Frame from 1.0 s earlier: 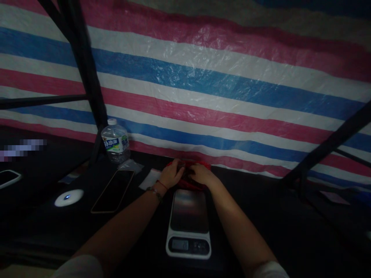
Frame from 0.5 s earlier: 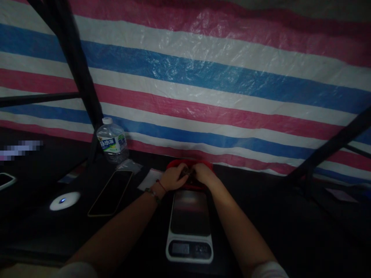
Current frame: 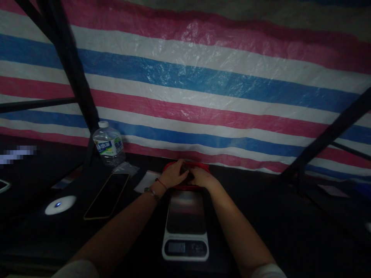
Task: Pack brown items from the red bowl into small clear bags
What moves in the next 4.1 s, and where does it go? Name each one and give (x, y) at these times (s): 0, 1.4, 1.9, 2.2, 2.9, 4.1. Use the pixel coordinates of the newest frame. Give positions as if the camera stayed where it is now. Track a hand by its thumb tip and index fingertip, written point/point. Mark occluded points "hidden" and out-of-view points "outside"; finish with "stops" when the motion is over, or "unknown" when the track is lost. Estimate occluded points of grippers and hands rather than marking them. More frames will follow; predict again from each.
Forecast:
right hand: (189, 183)/(185, 175) (186, 170)/(180, 168) (192, 167)/(187, 168) (186, 183)/(184, 176) (190, 167)/(187, 165) (191, 167)/(186, 166)

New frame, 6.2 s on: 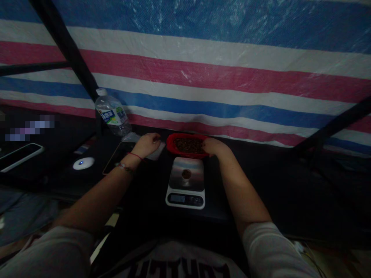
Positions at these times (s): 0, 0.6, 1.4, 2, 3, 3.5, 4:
small clear bag: (157, 150) (160, 148) (184, 142) (184, 139) (182, 138) (178, 137) (177, 144)
left hand: (161, 142)/(161, 140) (161, 152)/(158, 144) (181, 147)/(187, 134) (183, 151)/(182, 145) (175, 143)/(176, 146) (180, 146)/(180, 148) (181, 152)/(181, 139)
right hand: (204, 148)/(204, 152) (198, 149)/(195, 152) (186, 141)/(185, 146) (184, 140)/(185, 144) (185, 141)/(188, 144) (182, 142)/(175, 143) (180, 144)/(178, 143)

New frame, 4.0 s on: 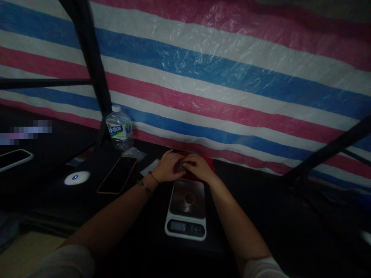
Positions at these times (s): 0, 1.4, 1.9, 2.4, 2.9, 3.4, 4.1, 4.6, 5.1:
small clear plastic cup: (189, 199) (190, 164) (198, 167) (191, 188) (191, 188) (189, 186) (181, 163) stops
small clear bag: (181, 164) (182, 166) (180, 164) (171, 162) (171, 163) (174, 164) (177, 165) (179, 167) (180, 166)
left hand: (185, 173)/(186, 159) (189, 175)/(188, 161) (186, 168)/(186, 158) (168, 150)/(178, 151) (173, 154)/(177, 151) (187, 192)/(196, 179) (185, 168)/(185, 162) (183, 169)/(187, 160) (185, 168)/(187, 159)
right hand: (185, 165)/(183, 164) (186, 169)/(185, 161) (196, 173)/(193, 162) (191, 193)/(188, 177) unknown

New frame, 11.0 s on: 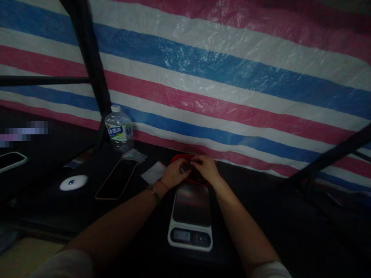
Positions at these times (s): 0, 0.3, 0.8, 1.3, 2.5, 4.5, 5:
small clear plastic cup: (185, 167) (186, 167) (186, 167) (185, 165) (192, 189) stops
left hand: (190, 171)/(188, 163) (190, 172)/(189, 163) (190, 172)/(189, 163) (188, 170)/(188, 158) (190, 172)/(187, 165) (185, 172)/(186, 165) (187, 183)/(188, 175)
right hand: (192, 162)/(190, 161) (193, 163)/(190, 161) (192, 164)/(191, 165) (190, 169)/(186, 160) (193, 167)/(186, 168) (196, 175)/(193, 173) (198, 173)/(194, 172)

